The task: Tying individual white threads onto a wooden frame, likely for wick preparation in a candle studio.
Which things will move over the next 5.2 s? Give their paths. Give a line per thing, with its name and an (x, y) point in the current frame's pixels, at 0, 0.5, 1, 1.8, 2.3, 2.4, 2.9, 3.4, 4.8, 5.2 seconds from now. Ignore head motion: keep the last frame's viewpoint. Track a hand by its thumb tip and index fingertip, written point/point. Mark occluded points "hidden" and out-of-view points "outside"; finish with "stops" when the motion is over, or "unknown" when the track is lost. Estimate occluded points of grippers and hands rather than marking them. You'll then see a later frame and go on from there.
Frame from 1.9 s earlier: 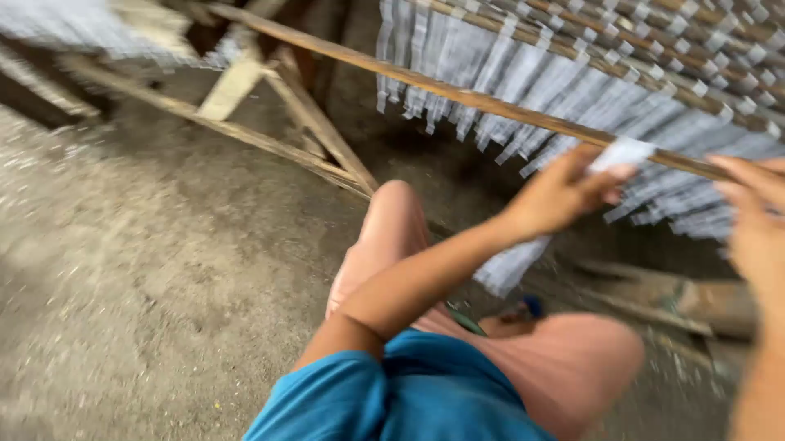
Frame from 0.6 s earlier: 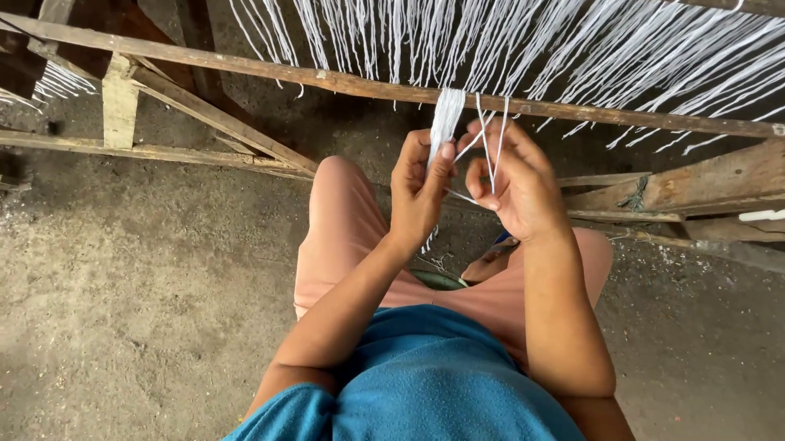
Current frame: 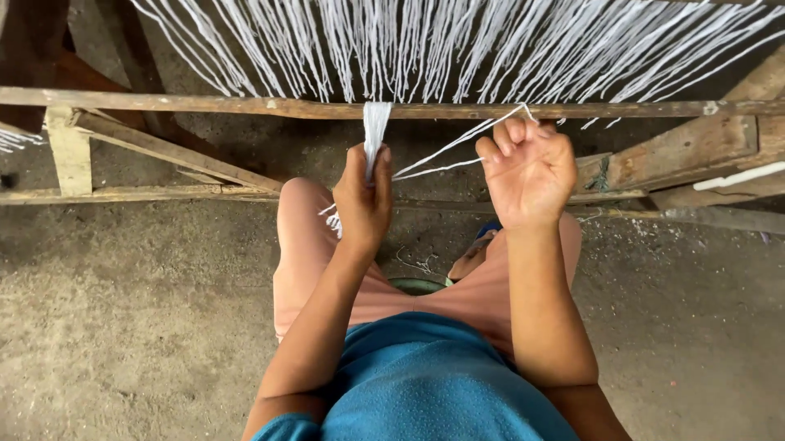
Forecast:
bundle of white threads: (374, 135) (366, 134) (340, 134) (368, 127) (376, 129) (377, 129) (373, 126) (353, 128) (375, 121) (374, 123)
pair of white threads: (472, 141) (468, 161) (718, 185) (695, 156) stops
pair of white threads: hidden hidden hidden hidden hidden (403, 136) (413, 134) (574, 169) (646, 140) (646, 140)
left hand: (382, 158)/(378, 155) (378, 156)/(382, 160) (351, 145)/(361, 148) (364, 151)/(369, 135) (371, 151)/(380, 147) (372, 151)/(381, 147) (368, 149)/(379, 139) (361, 136)/(366, 136) (366, 143)/(375, 136) (365, 146)/(371, 138)
right hand: (540, 132)/(536, 145) (507, 126)/(482, 144) (756, 138)/(749, 152) (512, 180)/(508, 193) (396, 122)/(395, 121) (410, 119)/(406, 121) (402, 118)/(408, 116) (637, 123)/(608, 136) (408, 140)/(393, 134) (421, 116)/(417, 121)

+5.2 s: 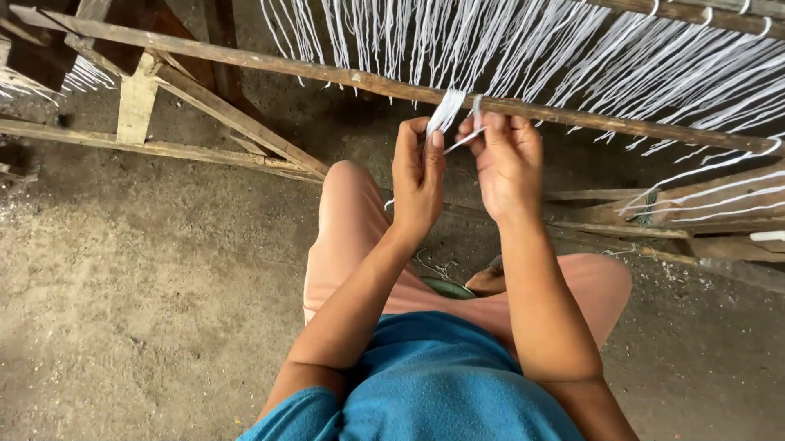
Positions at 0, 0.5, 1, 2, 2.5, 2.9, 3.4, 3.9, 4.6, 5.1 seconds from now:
bundle of white threads: (444, 116) (435, 109) (410, 113) (424, 110) (421, 110) (420, 109) (423, 104) (424, 112) (425, 118) (417, 102)
pair of white threads: (469, 132) (472, 137) (606, 178) (624, 159) stops
left hand: (430, 137)/(437, 131) (427, 125)/(430, 120) (416, 127)/(419, 127) (424, 128)/(421, 121) (409, 132)/(416, 128) (410, 127)/(416, 125) (420, 126)/(425, 128) (450, 147)/(443, 152) (464, 165)/(448, 154) (405, 122)/(412, 116)
right hand: (492, 117)/(486, 121) (481, 112)/(483, 108) (648, 143)/(616, 148) (437, 117)/(434, 110) (489, 119)/(481, 104) (470, 122)/(449, 126) (443, 205)/(434, 201) (457, 182)/(452, 208) (455, 156)/(452, 138) (466, 105)/(469, 97)

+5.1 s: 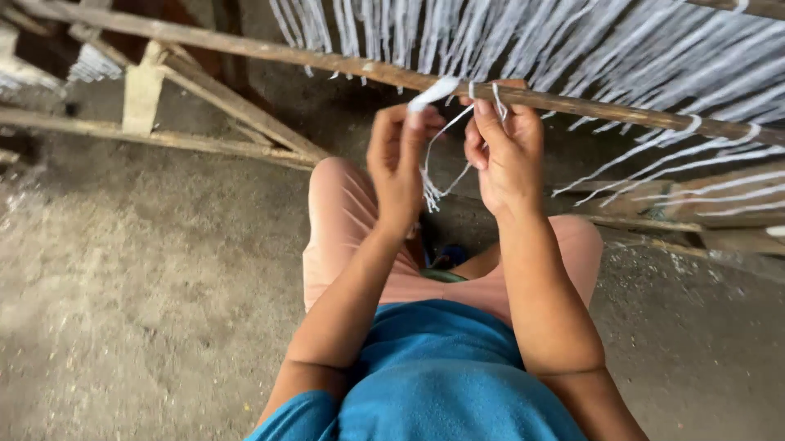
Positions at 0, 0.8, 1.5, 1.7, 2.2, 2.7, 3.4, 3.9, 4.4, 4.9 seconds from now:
bundle of white threads: (429, 96) (416, 97) (417, 100) (413, 94) (414, 100) (392, 86) (392, 88) (388, 92) (355, 81) (361, 85)
left hand: (417, 116)/(424, 110) (409, 111)/(418, 109) (412, 114)/(412, 110) (401, 112)/(404, 112) (398, 116)/(407, 114) (379, 99)/(387, 103) (377, 104)/(385, 102) (373, 108)/(381, 110) (338, 100)/(348, 101) (351, 110)/(358, 109)
right hand: (479, 98)/(483, 90) (620, 110)/(550, 126) (434, 128)/(429, 114) (441, 102)/(444, 102) (424, 101)/(423, 92) (472, 102)/(437, 115) (408, 196)/(423, 197) (395, 98)/(395, 97) (412, 99)/(409, 97) (384, 91)/(365, 90)

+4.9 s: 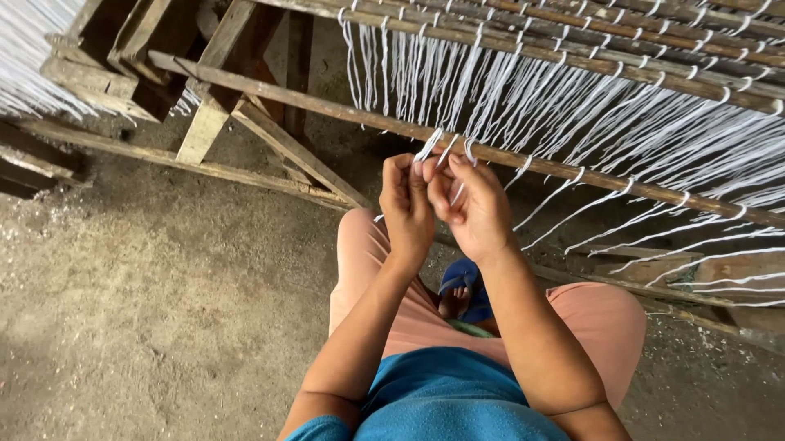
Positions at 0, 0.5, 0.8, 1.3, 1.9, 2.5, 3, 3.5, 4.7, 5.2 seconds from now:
brown wooden rod: (485, 152) (485, 152) (485, 152) (485, 152) (485, 152) (485, 152) (485, 152) (485, 152) hidden (574, 155)
bundle of white threads: (428, 147) (394, 127) (394, 128) (389, 134) (358, 128) (350, 133) (331, 125) (320, 116) hidden hidden
left hand: (416, 167)/(423, 167) (389, 142)/(395, 147) (387, 144)/(394, 147) (380, 150)/(387, 147) (345, 141)/(350, 138) (340, 155)/(342, 149) (313, 143)/(317, 138) (305, 132)/(311, 130) unknown
right hand: (452, 155)/(432, 152) (474, 151)/(437, 163) (496, 145)/(442, 158) (416, 224)/(417, 229) (410, 157)/(394, 157) (403, 258)/(410, 265) (350, 142)/(338, 146) (379, 150)/(369, 154) outside outside

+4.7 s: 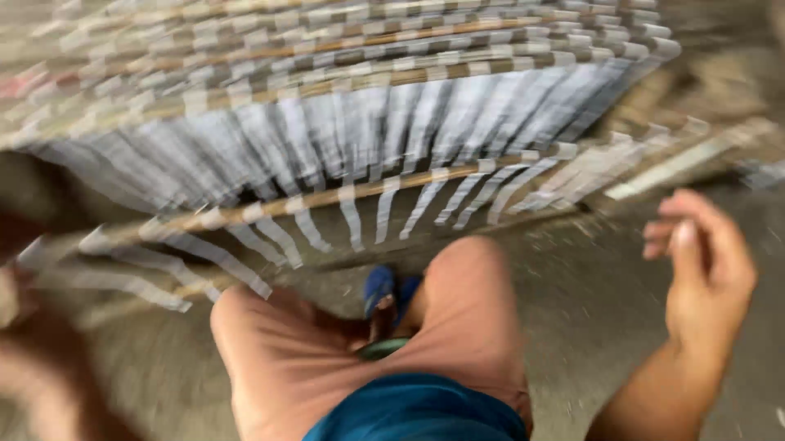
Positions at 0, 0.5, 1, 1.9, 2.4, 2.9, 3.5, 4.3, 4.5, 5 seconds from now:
brown wooden rod: hidden (378, 159) (404, 104) stops
grey wooden rod: hidden hidden hidden hidden hidden (283, 162) (453, 189) stops
bundle of white threads: hidden hidden hidden hidden (493, 197) (335, 248) (320, 246) (324, 237) (325, 235) (273, 251)
pair of white threads: hidden hidden hidden hidden hidden hidden hidden (382, 236) (386, 258) (486, 239)
right hand: (680, 223)/(673, 201) (703, 104)/(705, 65) outside unknown

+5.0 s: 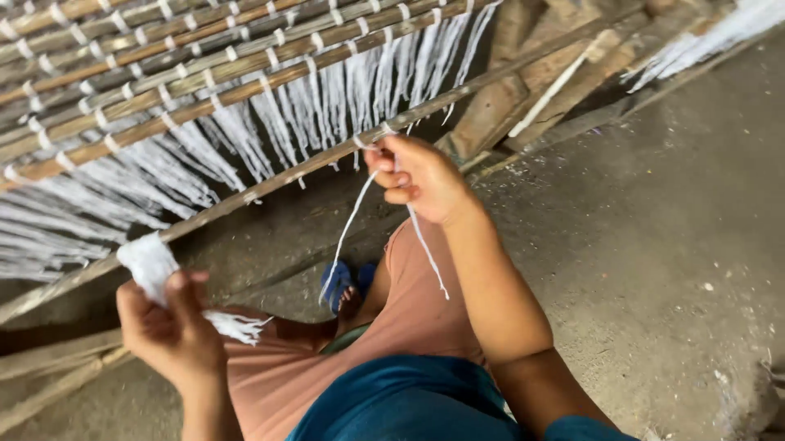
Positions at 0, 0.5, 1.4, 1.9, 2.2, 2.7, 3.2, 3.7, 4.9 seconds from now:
bundle of white threads: (156, 272) (162, 268) (159, 273) (160, 273) (167, 269) (175, 253) (166, 253) (158, 269) (161, 268)
pair of white threads: (386, 202) (451, 156) (485, 153) (490, 137) (478, 124) (500, 111) stops
pair of white threads: hidden hidden hidden hidden hidden hidden (239, 247) (400, 180) (435, 151)
left hand: (173, 275)/(171, 289) (179, 266)/(176, 286) (184, 269)/(179, 293) (182, 271)/(182, 291) (190, 268)/(188, 282) (184, 263)/(193, 258) (183, 258)/(194, 253) (171, 268)/(182, 257) (179, 276)/(182, 271)
right hand: (386, 140)/(367, 154) (457, 107)/(464, 126) (499, 87)/(503, 96) (525, 76)/(521, 83) (506, 95)/(473, 120) (237, 247)/(220, 234) (202, 231)/(198, 220) (409, 129)/(394, 133) (463, 96)/(441, 129)

